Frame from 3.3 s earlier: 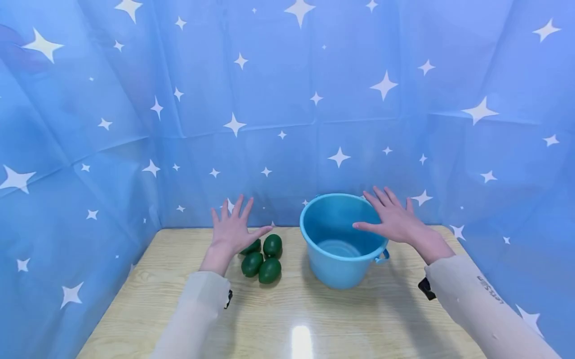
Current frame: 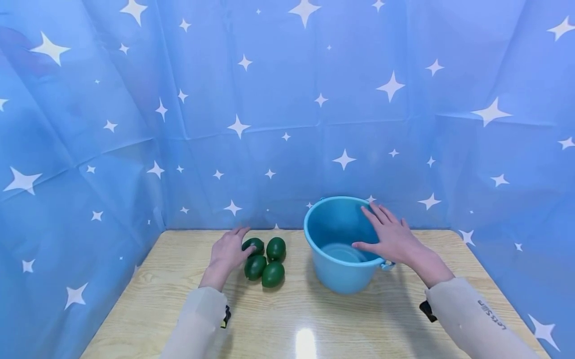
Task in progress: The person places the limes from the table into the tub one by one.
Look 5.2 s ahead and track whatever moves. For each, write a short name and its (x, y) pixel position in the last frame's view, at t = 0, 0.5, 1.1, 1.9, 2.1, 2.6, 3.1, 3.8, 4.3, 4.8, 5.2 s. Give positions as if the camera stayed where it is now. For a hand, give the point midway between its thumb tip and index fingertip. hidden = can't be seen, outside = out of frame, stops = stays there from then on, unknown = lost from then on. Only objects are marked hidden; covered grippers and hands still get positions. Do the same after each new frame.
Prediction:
dark green lime: (253, 246) (253, 246) (253, 246) (253, 246) (253, 246) (253, 246) (253, 248) (249, 247) (247, 237) (251, 231) (255, 230)

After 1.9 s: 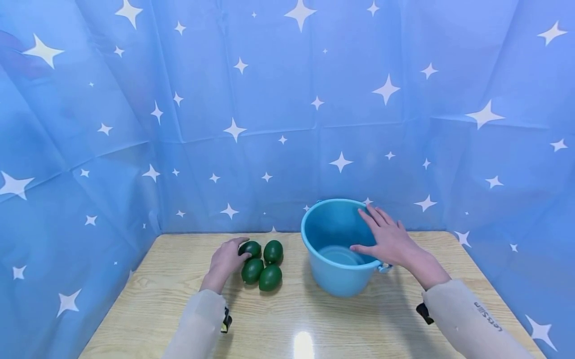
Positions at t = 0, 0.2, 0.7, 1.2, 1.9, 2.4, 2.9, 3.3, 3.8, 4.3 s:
dark green lime: (250, 250) (250, 250) (250, 250) (250, 251) (246, 250) (244, 240) (248, 234) (252, 233) (257, 233) (258, 233)
left hand: (256, 247) (255, 247) (251, 248) (248, 249) (247, 250) (245, 240) (249, 234) (253, 233) (258, 234) (258, 235)

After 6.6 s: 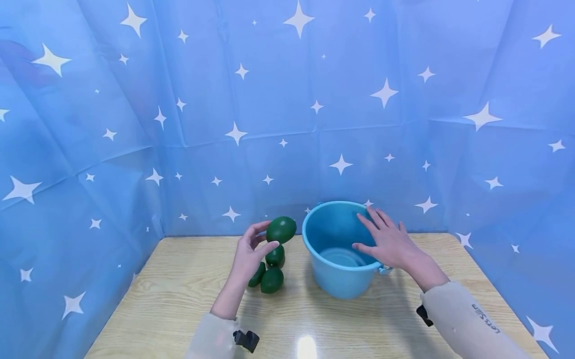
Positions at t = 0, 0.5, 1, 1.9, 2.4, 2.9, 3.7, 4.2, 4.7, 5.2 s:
dark green lime: (281, 230) (288, 229) (296, 227) (306, 228) (313, 229) (320, 231) (330, 236) stops
left hand: (281, 231) (289, 229) (297, 227) (306, 228) (313, 228) (320, 230) (331, 234) stops

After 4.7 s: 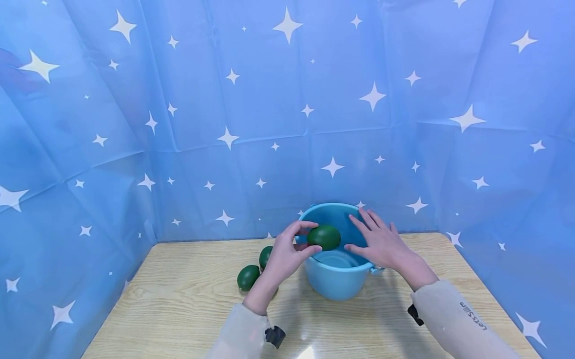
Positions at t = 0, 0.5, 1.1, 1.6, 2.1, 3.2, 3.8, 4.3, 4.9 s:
dark green lime: (323, 238) (324, 238) (348, 258) stops
left hand: (327, 236) (327, 236) (322, 230) (310, 229) (302, 229) (293, 235) (284, 242) (277, 247) (264, 251)

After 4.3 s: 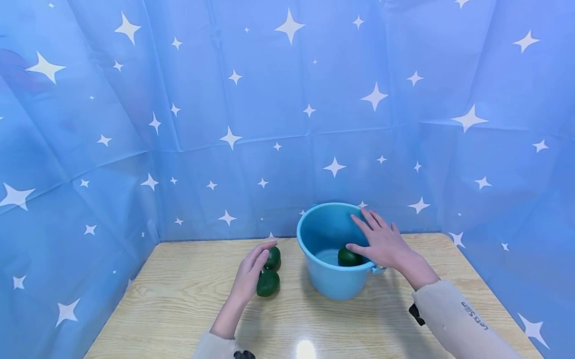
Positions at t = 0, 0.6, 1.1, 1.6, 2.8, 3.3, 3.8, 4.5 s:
left hand: (279, 246) (266, 250) (260, 255) (258, 265) (258, 272) (259, 273) (256, 273) (253, 270)

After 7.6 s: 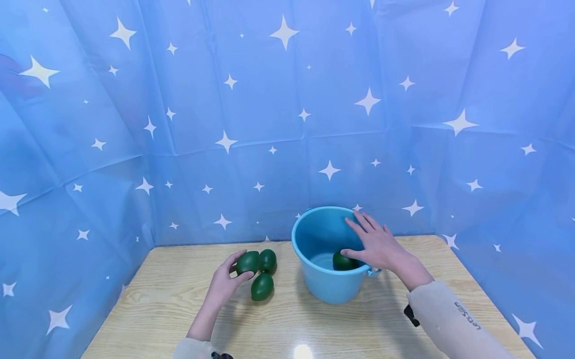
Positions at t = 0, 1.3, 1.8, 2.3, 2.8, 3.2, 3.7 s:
dark green lime: (248, 264) (256, 259) (259, 257) (262, 256) stops
left hand: (256, 261) (265, 255) (268, 253) (270, 253) (271, 253) stops

